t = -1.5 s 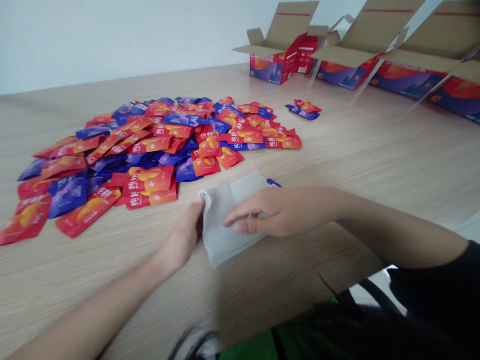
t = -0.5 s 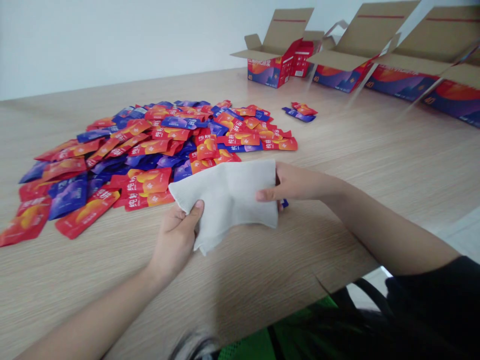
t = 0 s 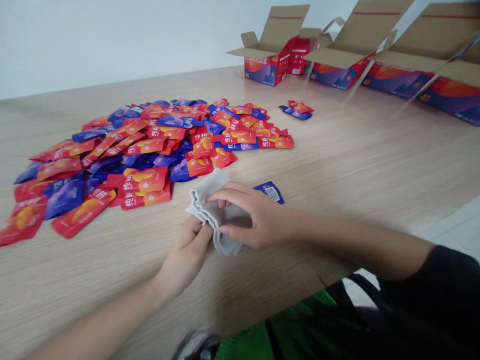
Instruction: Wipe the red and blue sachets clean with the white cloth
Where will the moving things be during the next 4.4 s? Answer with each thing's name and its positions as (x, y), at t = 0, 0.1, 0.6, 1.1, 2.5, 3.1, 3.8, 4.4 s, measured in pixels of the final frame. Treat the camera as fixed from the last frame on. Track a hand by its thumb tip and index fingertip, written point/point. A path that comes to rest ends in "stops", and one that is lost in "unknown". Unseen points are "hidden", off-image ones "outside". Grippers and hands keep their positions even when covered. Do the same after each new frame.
white cloth: (217, 210) (218, 209) (233, 181) (278, 138) (248, 175) (249, 180) (230, 199) (230, 198)
blue sachet: (268, 193) (268, 193) (268, 193) (255, 197) (240, 204) (240, 202) (248, 179) (246, 178)
left hand: (218, 219)/(224, 222) (218, 221)/(226, 219) (219, 232)/(232, 192) (236, 243)/(247, 215) (240, 255)/(238, 224) (237, 253)/(235, 223) stops
right hand: (221, 236)/(208, 212) (218, 242)/(210, 208) (235, 201)/(223, 184) (272, 150)/(267, 146) (242, 197)/(233, 180) (259, 187)/(244, 168) (234, 219)/(220, 198) (236, 211)/(224, 191)

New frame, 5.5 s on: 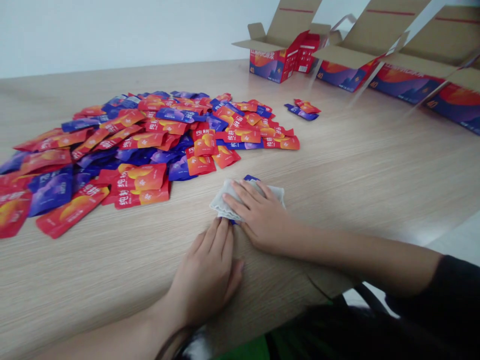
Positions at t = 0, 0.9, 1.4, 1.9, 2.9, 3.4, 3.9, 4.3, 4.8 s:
white cloth: (236, 200) (251, 173) (265, 155) (245, 186) (319, 146) (321, 137) (320, 138) (322, 138) (324, 139)
blue sachet: (249, 181) (238, 203) (249, 199) (235, 209) (284, 148) (287, 137) stops
red sachet: hidden hidden hidden hidden hidden hidden (150, 133) (239, 177) (261, 210)
red sachet: (281, 143) (281, 143) (281, 143) (281, 143) (303, 121) (299, 116) stops
left hand: (236, 257)/(233, 226) (236, 259)/(234, 223) (238, 259)/(240, 223) (236, 259)/(238, 224) (225, 254)/(243, 221) (172, 137)/(158, 115) (158, 142)/(156, 134) (226, 190)/(225, 162) (240, 226)/(239, 195)
right hand: (240, 214)/(226, 192) (248, 190)/(236, 175) (269, 168)/(256, 151) (243, 200)/(230, 185) (294, 145)/(288, 137) (300, 132)/(293, 126) (300, 132)/(294, 125) (301, 134)/(296, 126) (304, 134)/(299, 125)

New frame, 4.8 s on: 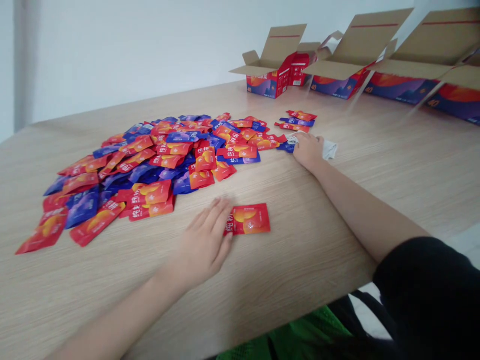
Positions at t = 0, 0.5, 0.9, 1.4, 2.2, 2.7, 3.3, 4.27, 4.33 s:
white cloth: (319, 148) (253, 160) (239, 193) (241, 198) (230, 202) (248, 181) (214, 225) (212, 228) (213, 229)
red sachet: (249, 219) (235, 208) (225, 217) (223, 223) (224, 224) (230, 213) (235, 194) stops
left hand: (233, 235)/(233, 206) (235, 239)/(226, 219) (234, 258)/(227, 229) (225, 255)/(224, 229) (225, 256)/(225, 229) (228, 255)/(233, 225) (218, 238)/(213, 201) (218, 247)/(226, 206) (216, 246)/(227, 207)
right hand: (299, 144)/(294, 136) (262, 177)/(249, 159) (234, 212)/(223, 197) (235, 215)/(223, 202) (234, 222)/(221, 203) (249, 177)/(245, 162) (221, 218)/(208, 223) (219, 239)/(220, 231) (225, 240)/(218, 229)

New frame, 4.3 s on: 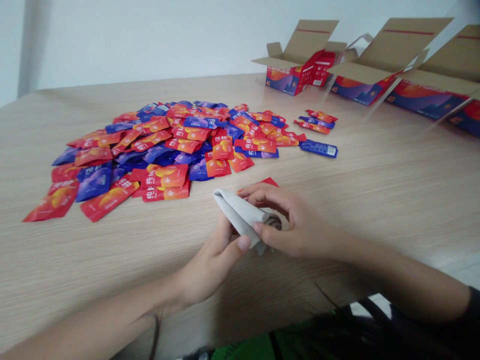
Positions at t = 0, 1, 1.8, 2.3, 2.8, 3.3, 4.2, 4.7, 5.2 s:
white cloth: (244, 217) (241, 205) (240, 215) (239, 204) (305, 152) (254, 184) (248, 198) (280, 159) (253, 196)
red sachet: (269, 183) (269, 183) (269, 183) (269, 183) (258, 192) (253, 208) (263, 179) (261, 197) (263, 181)
left hand: (251, 233)/(254, 197) (225, 193)/(229, 190) (245, 223)/(243, 207) (235, 195)/(240, 188) (241, 215)/(245, 192) (254, 246)/(253, 216) (252, 244)/(249, 219) stops
right hand: (256, 229)/(251, 217) (265, 190)/(262, 187) (244, 226)/(234, 215) (252, 215)/(253, 182) (295, 161)/(294, 139) (256, 199)/(250, 183) (255, 207)/(247, 188) (288, 165)/(283, 158) (252, 212)/(247, 189)

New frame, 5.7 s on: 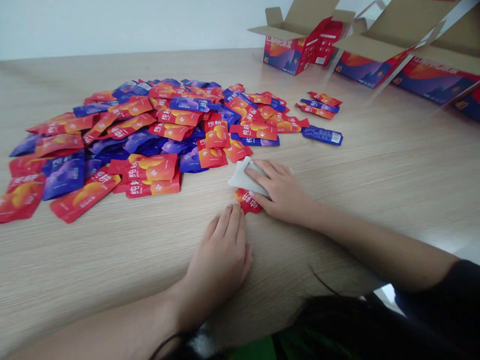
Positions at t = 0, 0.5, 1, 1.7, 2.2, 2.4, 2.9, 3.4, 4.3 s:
white cloth: (251, 176) (242, 198) (252, 174) (253, 177) (249, 184) (244, 191) (248, 184) (256, 175) (242, 194)
red sachet: (248, 200) (268, 178) (250, 200) (249, 204) (247, 208) (246, 210) (248, 207) (249, 202) (265, 174)

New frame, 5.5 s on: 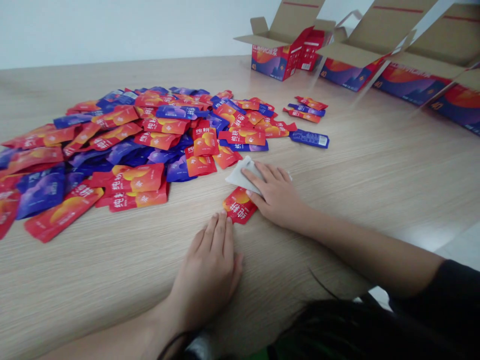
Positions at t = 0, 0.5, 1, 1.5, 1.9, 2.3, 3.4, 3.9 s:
white cloth: (247, 176) (233, 196) (237, 187) (242, 181) (233, 196) (233, 196) (232, 194) (239, 185)
red sachet: (240, 205) (235, 219) (236, 212) (237, 207) (233, 219) (232, 219) (235, 216) (236, 211)
right hand: (244, 201)/(237, 179) (239, 213)/(229, 190) (241, 207)/(231, 185) (244, 202)/(237, 179) (238, 213)/(227, 191) (239, 212)/(229, 189) (238, 212)/(232, 188) (240, 210)/(233, 188)

